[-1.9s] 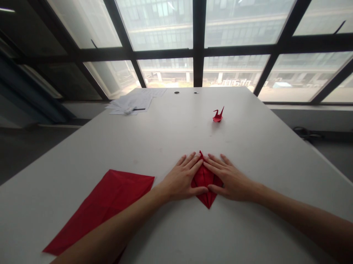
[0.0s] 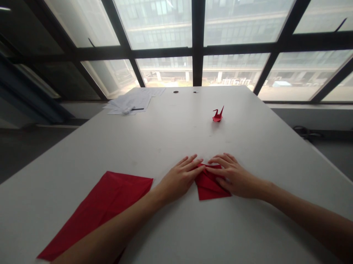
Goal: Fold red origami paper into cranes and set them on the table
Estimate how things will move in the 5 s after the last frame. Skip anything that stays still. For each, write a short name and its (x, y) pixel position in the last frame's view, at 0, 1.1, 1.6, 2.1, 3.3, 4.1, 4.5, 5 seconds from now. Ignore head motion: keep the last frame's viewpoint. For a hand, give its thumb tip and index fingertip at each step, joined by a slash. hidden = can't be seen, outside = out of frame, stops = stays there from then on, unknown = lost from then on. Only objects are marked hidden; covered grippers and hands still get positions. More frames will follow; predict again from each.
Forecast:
partly folded red origami paper: (212, 181) (211, 166) (207, 166) (201, 167) stops
left hand: (195, 174)/(207, 168) (191, 170)/(194, 169) (202, 190)/(211, 187) (207, 191)/(206, 191) (208, 194)/(207, 193) (199, 203)/(208, 200) (197, 203)/(209, 196) (198, 207)/(211, 198)
right hand: (219, 179)/(205, 172) (218, 175)/(209, 172) (214, 170)/(208, 168) (211, 184)/(202, 175) (209, 199)/(201, 174) (208, 201)/(201, 172) (208, 202)/(201, 172) (210, 189)/(201, 173)

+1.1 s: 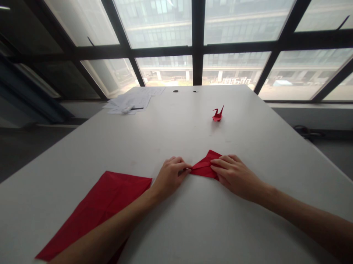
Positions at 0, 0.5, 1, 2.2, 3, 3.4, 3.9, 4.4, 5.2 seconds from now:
partly folded red origami paper: (211, 166) (207, 165) (200, 167) stops
left hand: (190, 170)/(194, 169) (202, 191)/(210, 187) (206, 191)/(206, 191) (207, 195)/(207, 193) (198, 203)/(207, 200) (196, 204)/(209, 196) (197, 208)/(210, 199) (198, 214)/(210, 204) (196, 208)/(210, 198)
right hand: (218, 175)/(209, 171) (214, 170)/(208, 168) (210, 184)/(201, 175) (208, 199)/(201, 174) (207, 202)/(201, 172) (208, 202)/(200, 172) (209, 189)/(201, 173) stops

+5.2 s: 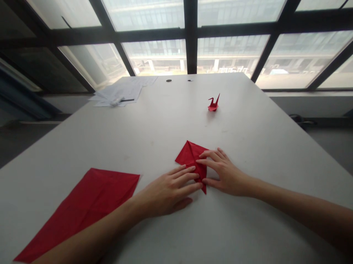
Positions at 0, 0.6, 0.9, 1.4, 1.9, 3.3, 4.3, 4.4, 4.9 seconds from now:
partly folded red origami paper: (194, 161) (195, 161) (195, 161) (195, 161) (195, 161) (194, 160) (190, 171) (190, 175) (191, 179)
left hand: (192, 200)/(206, 189) (193, 199)/(205, 183) (191, 196)/(202, 180) (191, 196)/(202, 180) (188, 191)/(197, 173) (187, 185)/(195, 164) (187, 174)/(192, 161) (187, 175)/(194, 164) (188, 178)/(198, 168)
right hand: (205, 180)/(197, 164) (205, 180)/(197, 164) (205, 180)/(196, 164) (206, 180)/(196, 164) (206, 179)/(193, 169) (206, 174)/(197, 169) (205, 173)/(195, 163) stops

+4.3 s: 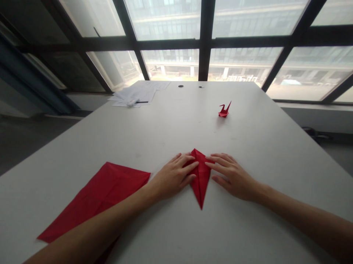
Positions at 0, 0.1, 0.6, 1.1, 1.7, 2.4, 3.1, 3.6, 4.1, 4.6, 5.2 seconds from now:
partly folded red origami paper: (199, 174) (198, 178) (199, 182) (199, 182) (199, 182) (200, 181) (201, 178) (203, 164) stops
left hand: (195, 176)/(201, 164) (195, 177)/(202, 168) (196, 181)/(206, 172) (196, 181)/(205, 173) (197, 181)/(205, 174) (197, 180)/(205, 174) (200, 192)/(206, 172) (197, 202)/(207, 195) (197, 203)/(207, 198) (197, 202)/(209, 194) (198, 189)/(204, 165)
right hand: (213, 177)/(204, 167) (212, 179)/(203, 168) (211, 177)/(201, 163) (214, 175)/(204, 164) (213, 170)/(202, 162) (212, 165)/(203, 155) (213, 216)/(201, 201) (218, 206)/(205, 192) (217, 207)/(204, 191) (215, 198)/(204, 172) (213, 197)/(201, 173)

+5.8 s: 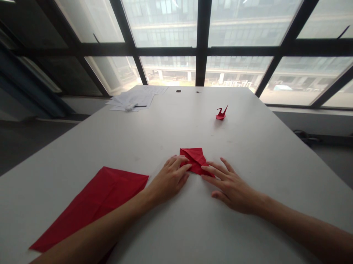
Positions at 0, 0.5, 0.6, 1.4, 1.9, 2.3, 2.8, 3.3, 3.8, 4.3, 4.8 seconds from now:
partly folded red origami paper: (195, 161) (190, 162) (190, 162) (189, 166) (196, 171) (196, 173) (198, 173) (198, 156) (198, 163) (198, 169) (195, 168)
left hand: (188, 174)/(194, 165) (193, 181)/(200, 163) (195, 186)/(201, 165) (183, 166)/(179, 151) (189, 173)/(193, 165) (189, 174)/(192, 157) (189, 173)/(189, 154) (178, 159)/(176, 144) (182, 166)/(190, 156) (194, 187)/(198, 170) (193, 186)/(195, 174)
right hand: (211, 194)/(200, 178) (210, 194)/(200, 173) (209, 196)/(200, 171) (209, 197)/(199, 173) (207, 169)/(207, 168) (208, 176)/(207, 166) (203, 166)/(205, 164) (208, 157)/(205, 157) (218, 167)/(203, 167) (206, 168)/(200, 167) (207, 168)/(199, 165)

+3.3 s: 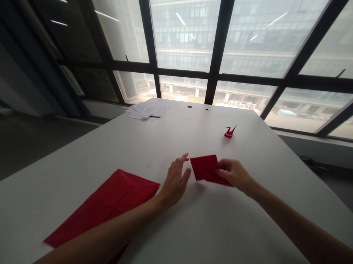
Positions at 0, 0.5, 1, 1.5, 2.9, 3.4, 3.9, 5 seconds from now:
partly folded red origami paper: (208, 169) (207, 177) (207, 182) (204, 181) (202, 174) (200, 172) stops
left hand: (190, 170)/(189, 155) (193, 177)/(201, 169) (203, 200)/(207, 183) (202, 200)/(203, 188) (187, 173)/(193, 163) (186, 163)/(188, 160) (184, 161)/(188, 159) (192, 173)/(193, 156)
right hand: (218, 172)/(215, 171) (226, 183)/(212, 181) (215, 183)/(209, 181) (215, 183)/(208, 179) (213, 182)/(209, 179) (212, 183)/(206, 175) (211, 185)/(205, 175) (209, 191)/(202, 181)

